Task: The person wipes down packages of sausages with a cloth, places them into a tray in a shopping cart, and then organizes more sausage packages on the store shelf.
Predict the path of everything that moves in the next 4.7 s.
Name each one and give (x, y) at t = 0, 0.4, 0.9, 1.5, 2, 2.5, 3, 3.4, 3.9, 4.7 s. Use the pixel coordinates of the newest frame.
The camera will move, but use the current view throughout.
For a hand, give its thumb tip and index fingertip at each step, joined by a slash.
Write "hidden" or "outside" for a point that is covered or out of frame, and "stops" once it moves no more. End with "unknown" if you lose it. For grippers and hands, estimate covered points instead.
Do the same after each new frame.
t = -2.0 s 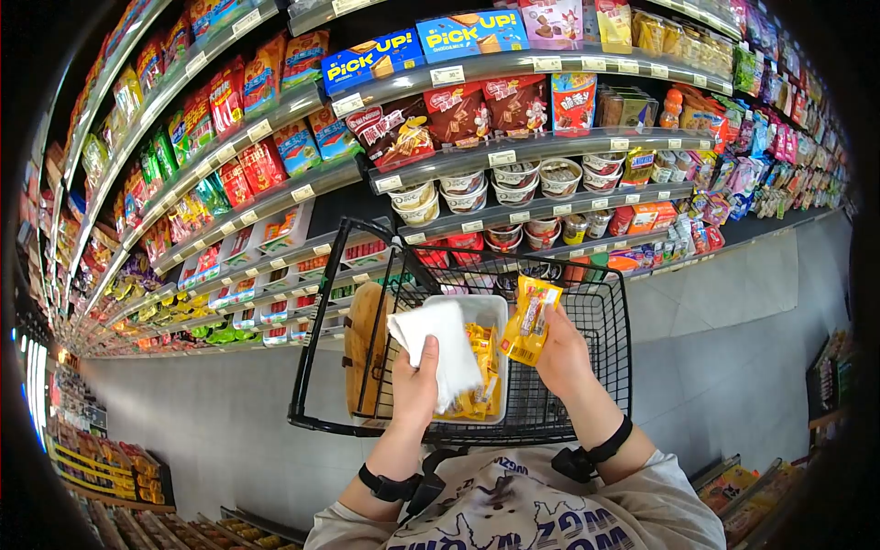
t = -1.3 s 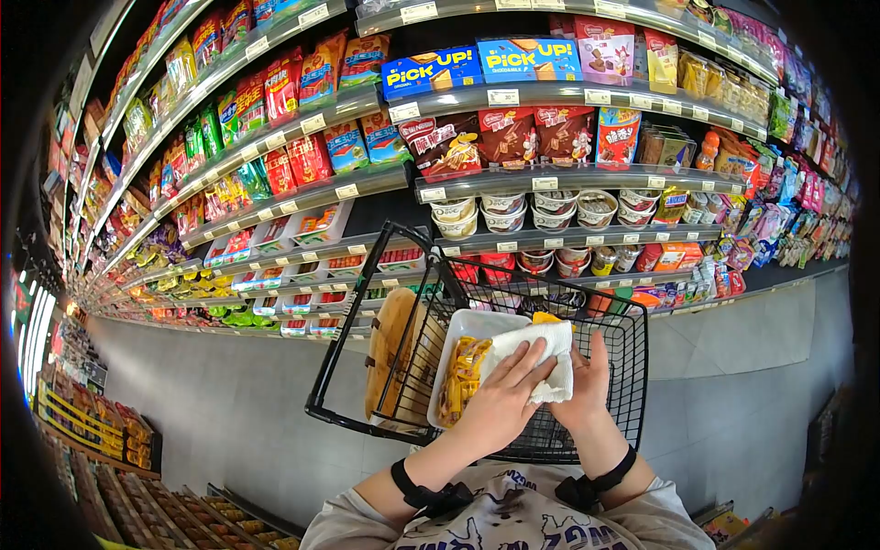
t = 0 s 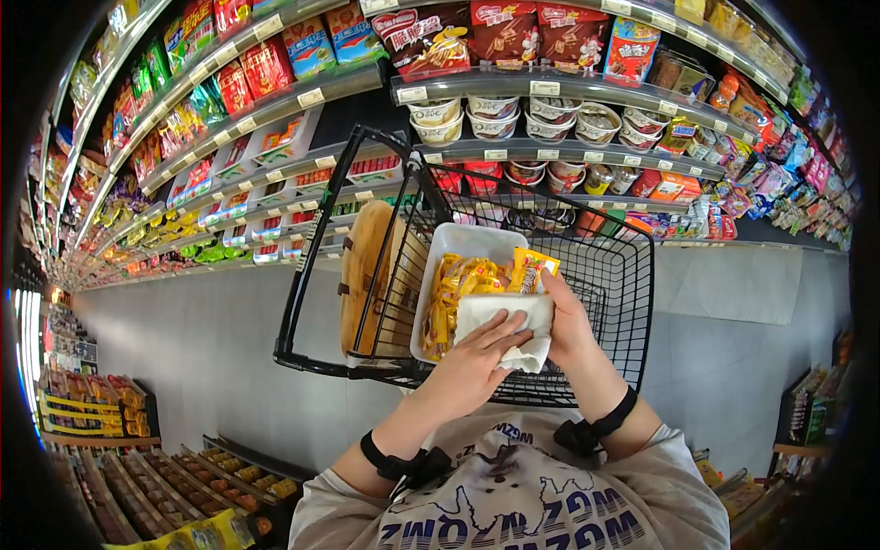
white cloth: (505, 327) (407, 344) (398, 343) (296, 316) (568, 345) (588, 346) stops
small yellow sausage packet: (532, 278) (519, 301) (486, 325) (495, 321) stops
white plastic tray of yellow sausage packets: (467, 291) (467, 291) (467, 291) (467, 291) (467, 291) (472, 295) (490, 290) (417, 246) (144, 358) (168, 254)
left hand: (504, 364)/(528, 330) (399, 343)/(400, 342) (386, 340)/(387, 340) (279, 295)/(287, 290) (454, 305)/(444, 294) (440, 324)/(415, 311) (447, 320)/(442, 318) (341, 353)/(342, 290) (149, 433)/(139, 386) (158, 303)/(170, 290)
right hand: (548, 269)/(525, 261) (523, 287)/(520, 282) (505, 323)/(502, 301) (505, 329)/(515, 298) (568, 324)/(576, 306) (512, 299)/(531, 288) (542, 297)/(536, 291) (553, 263)/(539, 255) (184, 346)/(196, 346) (188, 248)/(198, 251)

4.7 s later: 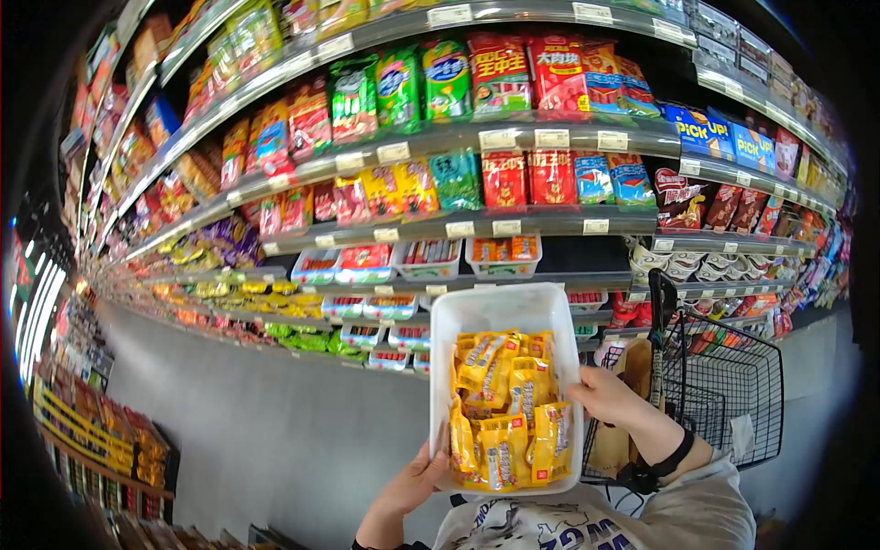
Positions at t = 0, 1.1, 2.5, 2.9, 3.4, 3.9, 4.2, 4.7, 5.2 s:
white plastic tray of yellow sausage packets: (506, 389) (560, 294) hidden hidden (587, 261) stops
left hand: (445, 454)/(441, 431) (502, 312)/(516, 303) (562, 251)/(564, 253) (560, 255)/(563, 263) (561, 260)/(553, 263) (559, 272)/(558, 279) (555, 302)/(559, 309) (587, 229)/(583, 221) (595, 209)/(590, 184)
right hand: (570, 387)/(568, 390) (565, 348)/(582, 352) (619, 255)/(618, 253) (616, 256)/(615, 255) (617, 262)/(618, 258) (633, 284)/(631, 280) (636, 259)/(633, 253) (609, 165)/(610, 157) (597, 160)/(597, 155)

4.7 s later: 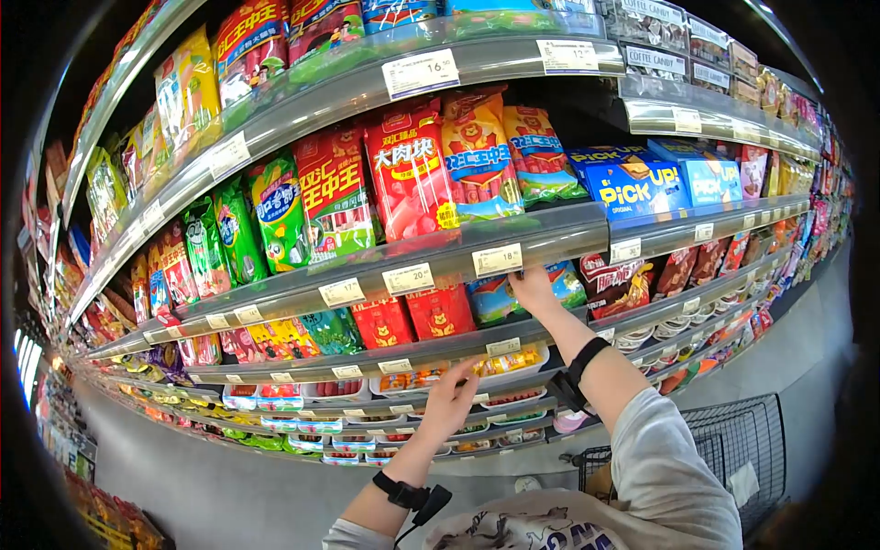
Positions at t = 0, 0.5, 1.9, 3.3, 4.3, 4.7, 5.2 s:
orange and blue sausage bag: (495, 297) (496, 299) (505, 298) (511, 363) (465, 428) (471, 425) (485, 423)
orange and blue sausage bag: hidden hidden hidden (496, 290) (496, 290) (499, 293) (518, 293)
left hand: (475, 381)/(474, 365) (490, 344)/(480, 313) (494, 317)/(482, 292) (505, 359)/(486, 322) (483, 434)/(462, 414) (491, 433)/(467, 412) (495, 427)/(478, 404)
right hand: (512, 268)/(514, 256) (498, 261)/(500, 250) (510, 280)/(507, 264) (545, 352)/(528, 337) (502, 267)/(500, 258) (500, 254)/(501, 250) (518, 276)/(520, 268)

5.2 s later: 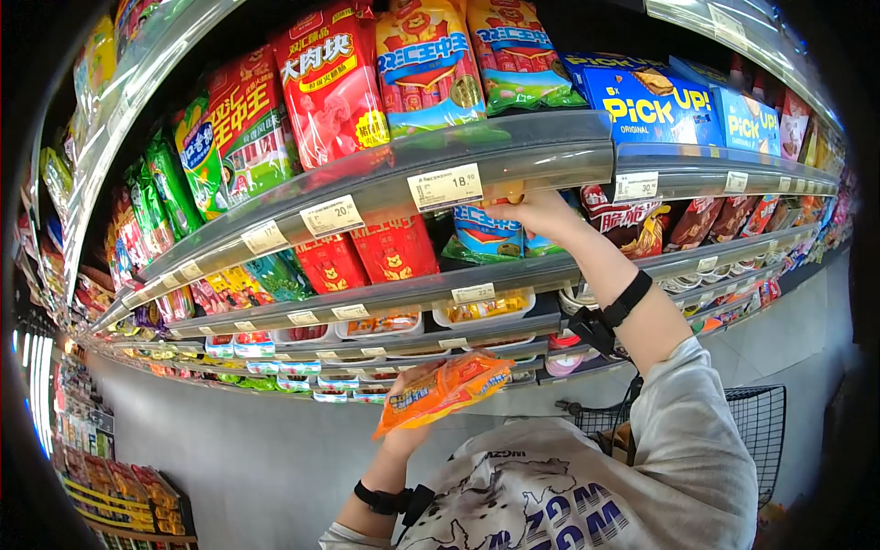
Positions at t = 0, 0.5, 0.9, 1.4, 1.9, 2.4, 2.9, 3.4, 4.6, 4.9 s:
orange and blue sausage bag: (444, 390) (496, 343) (493, 307) (474, 316) (463, 315) (467, 327) (475, 339) (470, 342) (456, 334) (446, 326)
orange and blue sausage bag: (485, 231) (486, 227) (475, 227) (466, 230) (464, 233) (463, 235) (473, 235) (465, 229) stops
left hand: (451, 400)/(432, 370) (468, 337)/(466, 308) (482, 336)/(452, 276) (467, 340)/(453, 308) (455, 348)/(410, 277) (456, 351)/(444, 314) (461, 368)/(425, 297) (457, 369)/(421, 302) (453, 365)/(443, 339) (446, 359)/(436, 329)
right hand: (487, 208)/(493, 197) (502, 255)/(503, 209) (470, 219)/(466, 192) (460, 158)/(464, 144) (508, 178)/(502, 165) (507, 169)/(492, 158) (482, 228)/(481, 203) (472, 200)/(477, 178) (459, 176)/(464, 162) (461, 173)/(467, 157)

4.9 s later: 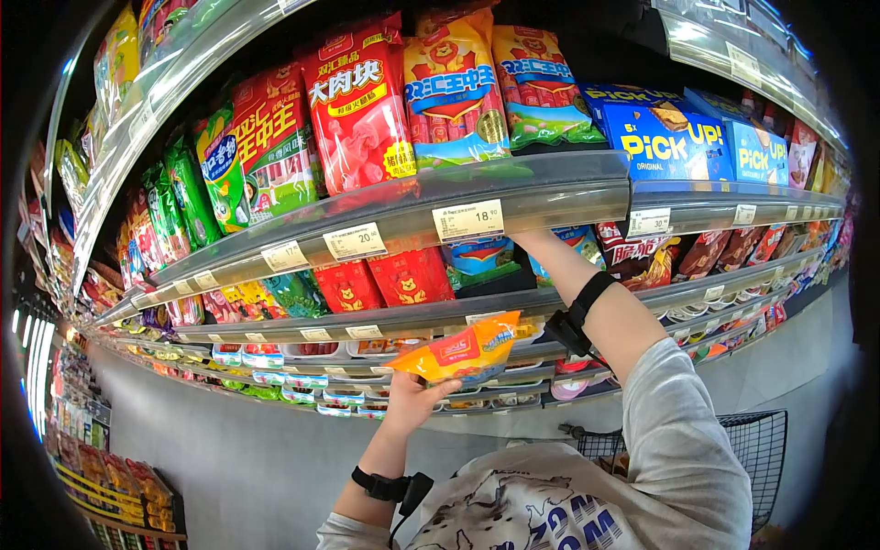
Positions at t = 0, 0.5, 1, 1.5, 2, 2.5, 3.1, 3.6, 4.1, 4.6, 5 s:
orange and blue sausage bag: (461, 352) (445, 310) (483, 311) (485, 263) stops
orange and blue sausage bag: (480, 260) (498, 258) hidden hidden hidden hidden hidden hidden hidden hidden hidden
left hand: (459, 383)/(451, 354) (444, 346)/(436, 318) (474, 326)/(474, 307) (457, 308)/(430, 270) (480, 335)/(468, 300) (492, 334)/(483, 303) stops
right hand: (480, 202)/(486, 186) (492, 213)/(499, 194) (515, 322)/(515, 309) (506, 250)/(505, 225) (500, 272)/(509, 234) (551, 232)/(555, 208) (559, 212)/(558, 202) (571, 230)/(580, 224) (564, 242)/(579, 222) (583, 232)/(580, 224) (592, 248)/(589, 227)

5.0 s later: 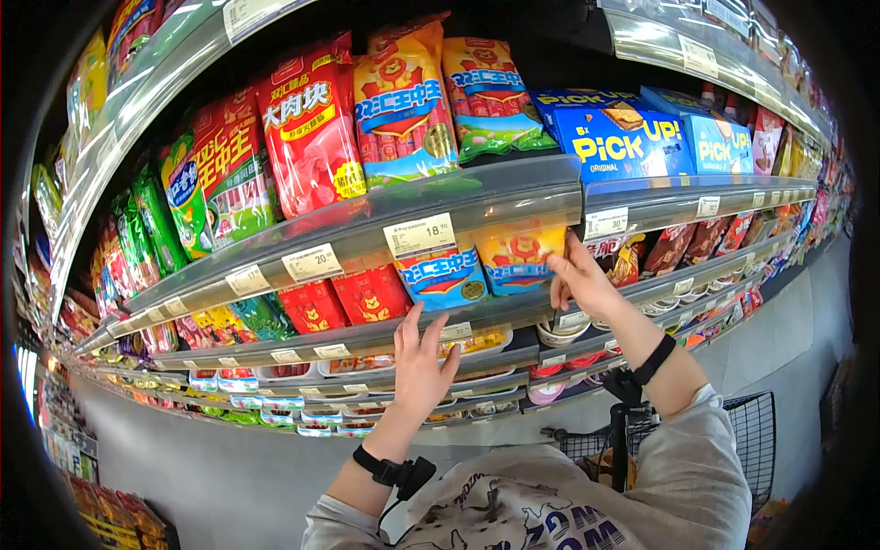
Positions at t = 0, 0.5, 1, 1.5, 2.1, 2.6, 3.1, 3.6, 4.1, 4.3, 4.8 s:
left hand: (454, 347)/(444, 317) (448, 350)/(437, 319) (446, 350)/(437, 321) (443, 356)/(432, 331) (440, 332)/(433, 295) (456, 293)/(453, 250) (433, 350)/(428, 323) (395, 370)/(395, 354) (355, 354)/(358, 328) (343, 321)/(344, 284) (432, 154)/(421, 102)
right hand: (550, 253)/(547, 233) (534, 247)/(538, 233) (530, 258)/(544, 230) (556, 248)/(554, 245) (612, 260)/(611, 301) (647, 158)/(622, 223) (688, 145)/(650, 186) (618, 219)/(574, 230) (533, 79)/(529, 133) (515, 85)/(525, 78) (492, 71)/(515, 70)

